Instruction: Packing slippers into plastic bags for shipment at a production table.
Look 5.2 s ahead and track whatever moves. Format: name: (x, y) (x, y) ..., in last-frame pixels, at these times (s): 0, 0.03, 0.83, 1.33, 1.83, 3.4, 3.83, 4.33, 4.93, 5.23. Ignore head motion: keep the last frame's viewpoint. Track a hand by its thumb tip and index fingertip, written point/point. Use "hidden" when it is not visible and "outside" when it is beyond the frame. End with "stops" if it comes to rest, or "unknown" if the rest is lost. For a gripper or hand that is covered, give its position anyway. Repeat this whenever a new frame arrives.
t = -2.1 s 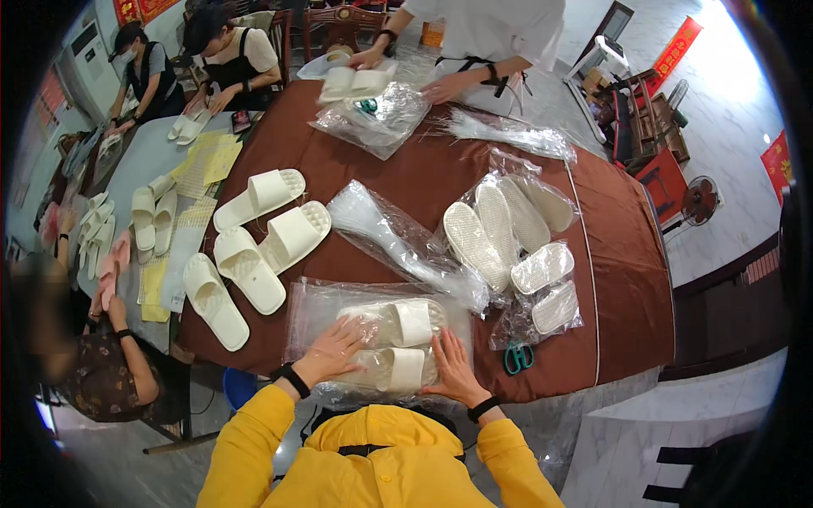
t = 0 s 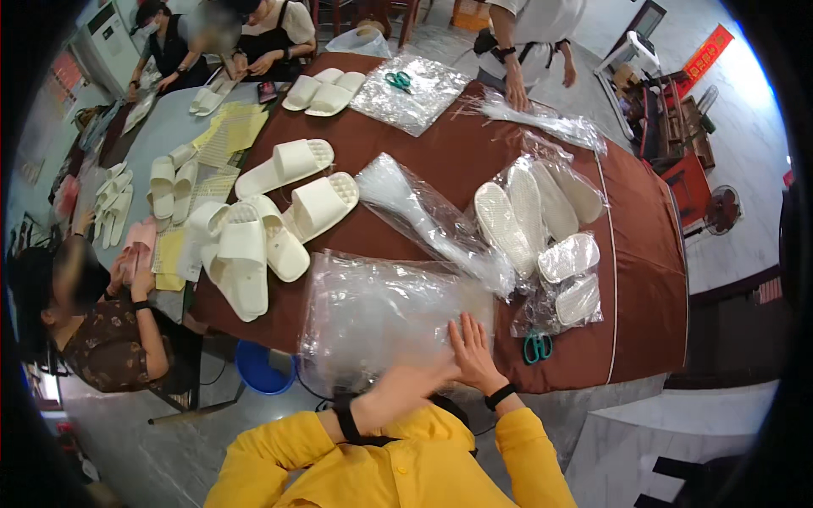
clear plastic bag: (511, 222) (511, 222) (511, 222) (511, 222) (454, 209) (285, 176) (270, 172) (274, 169) (172, 122) (270, 202)
white slipper: (503, 229) (503, 229) (503, 229) (503, 229) (462, 239) (274, 204) (261, 204) (271, 214) hidden hidden
white slipper: (526, 207) (526, 207) (526, 207) (526, 207) (449, 187) (304, 163) (287, 170) (293, 185) hidden hidden
clear plastic bag: (561, 182) (561, 182) (561, 182) (561, 182) (561, 182) (386, 129) (360, 149) (323, 158) (211, 100) (347, 186)
white slipper: (554, 201) (554, 201) (554, 201) (554, 201) (554, 201) (408, 180) (349, 204) (315, 206) hidden hidden
white slipper: (579, 192) (579, 192) (579, 192) (579, 192) (579, 192) (357, 95) (346, 127) (329, 155) hidden hidden
left hand: (416, 396)/(446, 362) (409, 398)/(440, 359) (343, 376)/(372, 342) (356, 348)/(363, 320) (381, 228)/(389, 232) (255, 139)/(254, 122) (249, 120)/(278, 100) (274, 125)/(269, 125) (123, 252)/(115, 223) (156, 288)/(155, 268)
right hand: (439, 376)/(456, 323) (438, 377)/(455, 323) (460, 392)/(456, 354) (455, 219)/(462, 188) (467, 243)/(458, 197) (385, 43)/(389, 23) (359, 42)/(360, 4) (307, 72)/(329, 24) (444, 262)/(442, 225) (558, 300)/(560, 289)

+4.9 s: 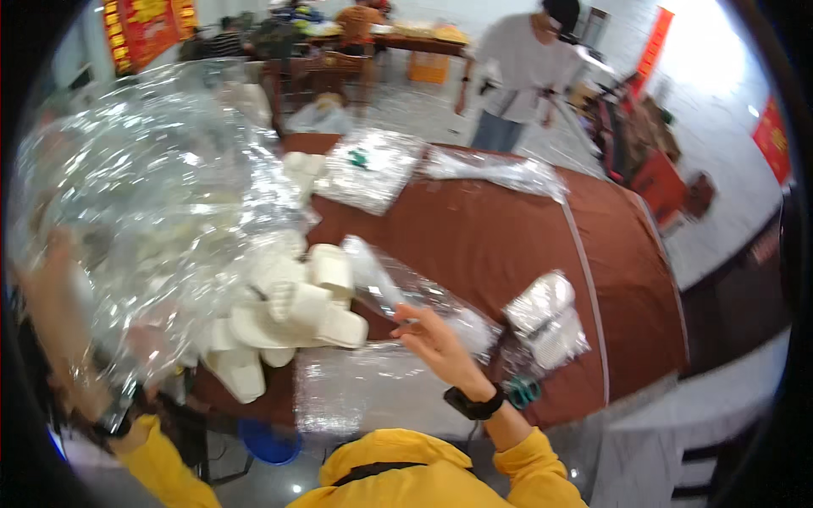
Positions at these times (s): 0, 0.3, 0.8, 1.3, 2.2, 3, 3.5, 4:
clear plastic bag: (146, 229) (247, 291) (369, 367) (356, 374) (307, 386) hidden hidden hidden
clear plastic bag: (178, 203) (316, 267) (389, 348) (371, 356) (317, 364) hidden hidden hidden
clear plastic bag: (546, 324) (546, 324) (531, 332) (531, 293) (357, 290) (280, 314) (356, 331) (386, 376)
small white slipper: (539, 302) (539, 302) (522, 311) (519, 280) (399, 313) (413, 307) stops
small white slipper: (558, 340) (558, 340) (541, 347) (534, 317) (454, 304) (461, 299) stops
left hand: (120, 348)/(109, 321) (153, 376)/(149, 358) (238, 354)/(242, 346) (265, 386)/(263, 353) (263, 389)/(256, 359) (334, 416)/(303, 383) (316, 384)/(274, 334) (304, 380)/(309, 330)
right hand: (405, 340)/(398, 307) (529, 345)/(528, 334) (581, 325)/(570, 332) (575, 274)/(567, 274) (310, 418)/(281, 386) (321, 471)/(297, 372) (417, 372)/(392, 338) (515, 349)/(491, 334)

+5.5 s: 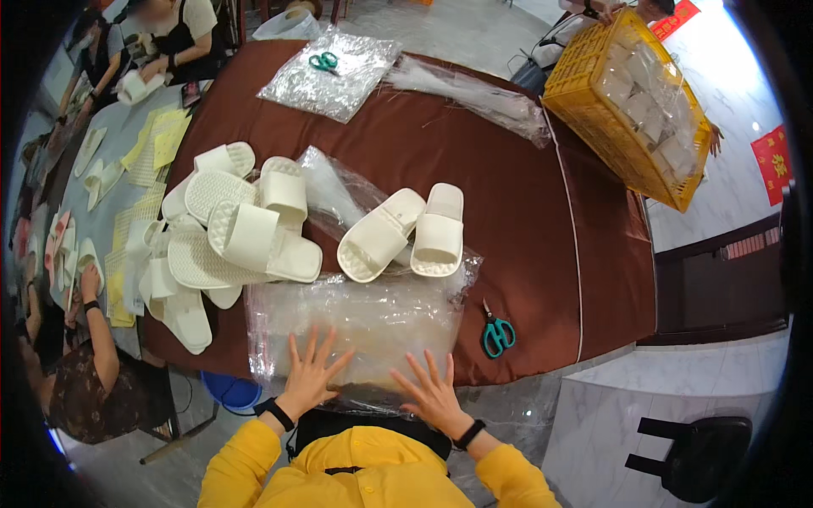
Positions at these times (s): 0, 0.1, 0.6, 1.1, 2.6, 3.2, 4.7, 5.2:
small white slipper: (381, 234) (381, 234) (381, 234) (378, 227) (230, 117) stops
small white slipper: (438, 230) (438, 230) (438, 230) (433, 233) (203, 165) (236, 146) stops
clear plastic bag: hidden hidden hidden hidden (526, 238) (519, 241) (311, 8) (344, 368)
white slipper: hidden hidden hidden hidden (518, 255) (515, 262) (193, 237) (193, 237)
white slipper: hidden hidden hidden hidden (552, 228) (544, 236) (253, 255) (253, 255)
left hand: (337, 399)/(352, 354) (334, 396)/(352, 356) (355, 335)/(357, 320) (386, 241)/(418, 226) (237, 176)/(235, 146) (232, 239)/(230, 205) unknown
right hand: (406, 405)/(396, 371) (412, 393)/(397, 362) (424, 387)/(416, 358) (544, 313)/(548, 300) (530, 261)/(528, 247) (488, 242)/(509, 214) unknown

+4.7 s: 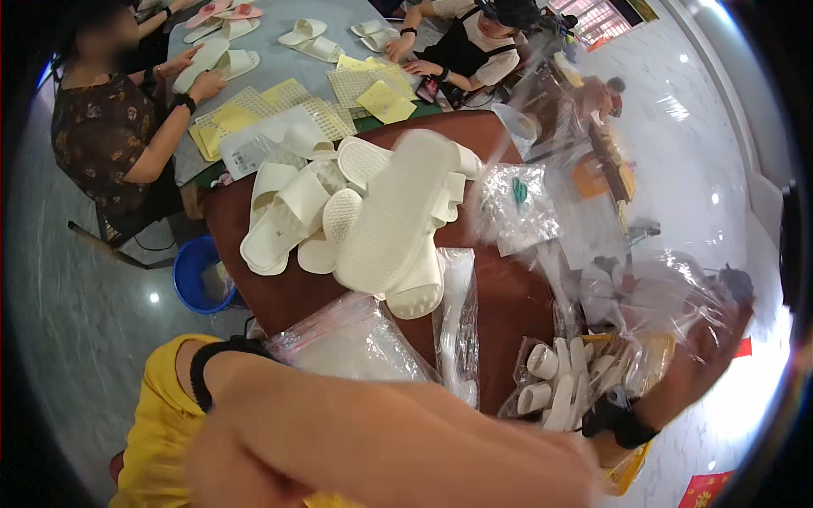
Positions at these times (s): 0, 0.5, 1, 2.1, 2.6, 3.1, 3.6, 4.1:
clear plastic bag: (597, 216) (361, 403) (350, 383) stops
left hand: outside (348, 392)/(381, 378) (338, 339)/(355, 332) (274, 362)/(323, 382) (308, 381)/(337, 369) (397, 395)/(437, 380) (387, 394)/(434, 378) (403, 373)/(446, 364)
right hand: (718, 320)/(744, 301) (482, 438)/(493, 415) (393, 440)/(443, 426) (346, 450)/(372, 426) (498, 492)/outside (514, 466)/(523, 474) (505, 454)/(521, 460) (491, 473)/(505, 473)

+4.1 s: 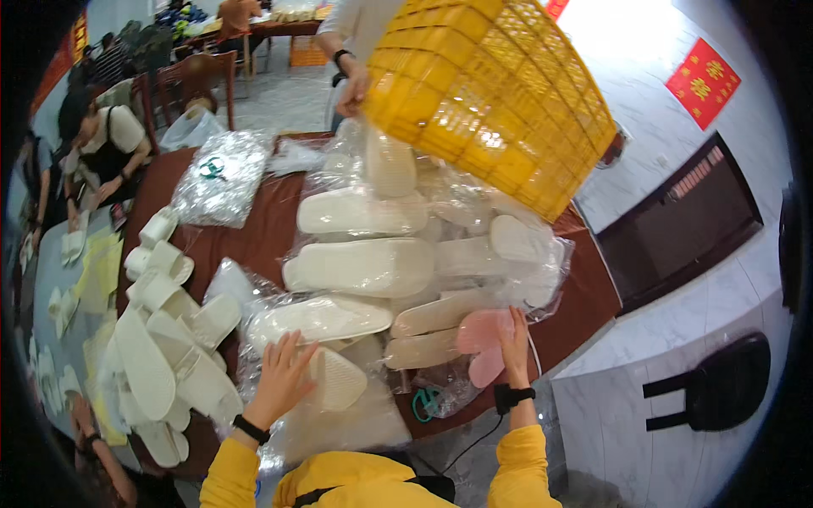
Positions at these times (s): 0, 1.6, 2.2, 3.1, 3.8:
clear plastic bag: (318, 345) (303, 347) (61, 283) (229, 372) (301, 414)
white slipper: (320, 320) (324, 313) (154, 275) (205, 246) (205, 246)
white slipper: (328, 375) (295, 362) (90, 282) hidden (170, 239)
left hand: (310, 385)/(314, 345) (219, 341)/(234, 345) unknown
right hand: (499, 327)/(512, 308) (380, 339)/(368, 331) (287, 357)/(270, 341) (319, 432)/(269, 366) (375, 408)/(353, 379)

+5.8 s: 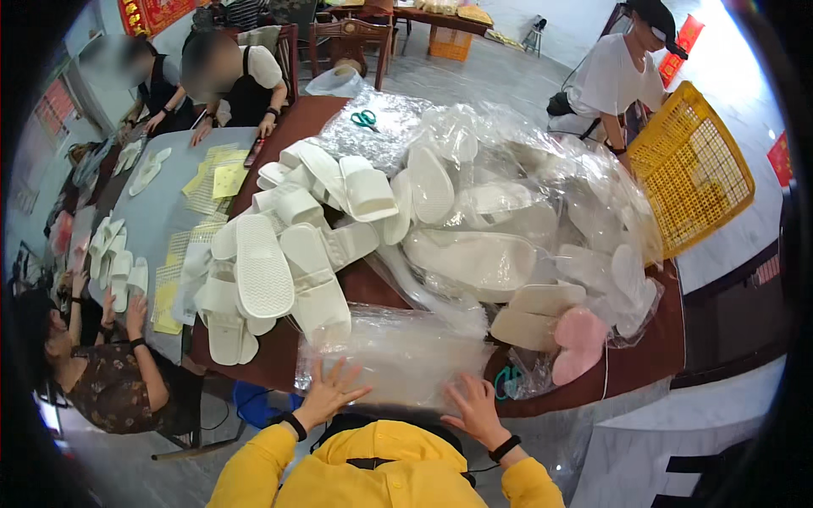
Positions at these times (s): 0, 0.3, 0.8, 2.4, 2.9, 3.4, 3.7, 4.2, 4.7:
clear plastic bag: hidden hidden hidden outside (372, 377) (392, 374) (395, 383) stops
left hand: (344, 403)/(370, 387) (340, 412)/(372, 386) (349, 386)/(359, 358) (338, 504)/(323, 496) (425, 388)/(422, 366) (416, 408)/(421, 371) (410, 407)/(416, 369) (391, 416)/(400, 371) (384, 405)/(391, 362)
right hand: (447, 418)/(440, 387) (437, 395)/(441, 361) (555, 254)/(564, 237) (471, 398)/(427, 366) (466, 384)/(426, 365) (722, 362)/(718, 353) unknown

